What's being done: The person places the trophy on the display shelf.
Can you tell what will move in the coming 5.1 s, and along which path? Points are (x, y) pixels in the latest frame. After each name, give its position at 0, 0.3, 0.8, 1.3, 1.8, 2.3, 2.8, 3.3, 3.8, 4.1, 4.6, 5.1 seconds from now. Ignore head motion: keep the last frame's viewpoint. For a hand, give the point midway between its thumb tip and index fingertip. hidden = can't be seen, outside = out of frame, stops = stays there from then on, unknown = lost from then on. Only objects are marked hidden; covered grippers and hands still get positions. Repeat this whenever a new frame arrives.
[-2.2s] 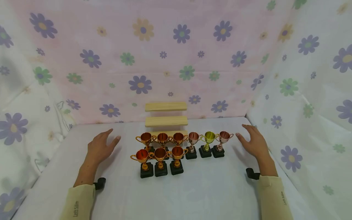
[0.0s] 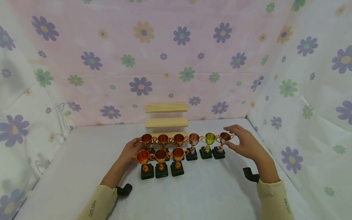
rose-gold trophy with black base: (222, 145) (222, 145) (222, 145) (222, 145) (225, 143) (227, 140) (229, 136) (230, 125) (223, 114) (216, 108) (204, 101) (189, 96)
right hand: (220, 136) (219, 137) (219, 137) (220, 137) (223, 135) (226, 132) (227, 128) (226, 118) (218, 107) (213, 99) (200, 91) (184, 86)

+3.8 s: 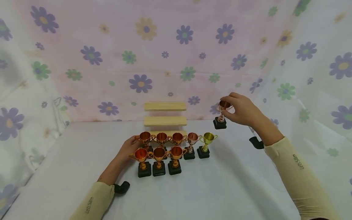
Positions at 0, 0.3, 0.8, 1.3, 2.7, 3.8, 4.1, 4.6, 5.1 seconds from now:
rose-gold trophy with black base: (222, 115) (216, 109) (204, 101) (190, 95) (158, 92) (151, 94) stops
right hand: (217, 107) (213, 99) (200, 91) (185, 85) (152, 81) (145, 84) stops

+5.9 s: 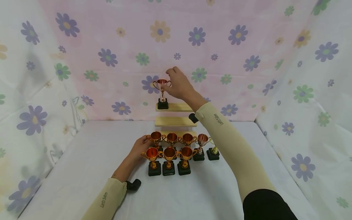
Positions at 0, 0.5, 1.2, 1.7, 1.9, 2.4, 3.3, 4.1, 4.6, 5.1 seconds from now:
yellow-gold trophy with black base: (215, 148) (215, 148) (215, 148) (215, 148) (215, 148) (215, 148) (215, 148) (217, 148) (218, 147) (221, 142)
right hand: (161, 79) (165, 78) (174, 92) (185, 104) (188, 109) (198, 120) (209, 138) (214, 141) (215, 140) (218, 134)

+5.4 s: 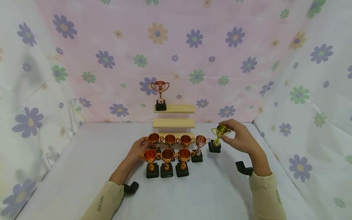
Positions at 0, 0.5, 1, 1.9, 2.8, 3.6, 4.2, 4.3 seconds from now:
yellow-gold trophy with black base: (218, 139) (217, 131) (213, 123) (199, 104) (186, 97) (178, 97) stops
right hand: (216, 131) (216, 124) (212, 115) (196, 95) (181, 87) (174, 87) stops

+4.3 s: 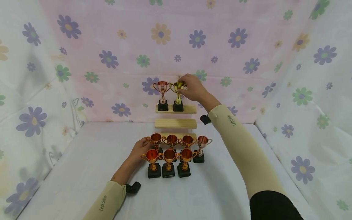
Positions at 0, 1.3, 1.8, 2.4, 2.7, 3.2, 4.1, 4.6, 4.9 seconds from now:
right hand: (174, 87) (173, 86) (181, 85) (187, 92) (192, 100) (196, 115) (193, 135) (193, 141) (193, 142)

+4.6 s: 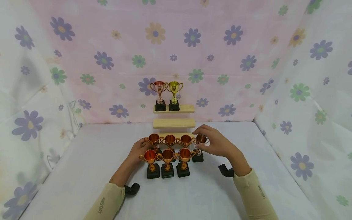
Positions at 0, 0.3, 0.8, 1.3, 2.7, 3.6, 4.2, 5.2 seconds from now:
rose-gold trophy with black base: (199, 148) (199, 148) (199, 148) (202, 146) (204, 129) (199, 111) (193, 102) (190, 98)
right hand: (191, 140) (191, 141) (193, 142) (196, 139) (200, 121) (195, 102) (188, 92) (186, 88)

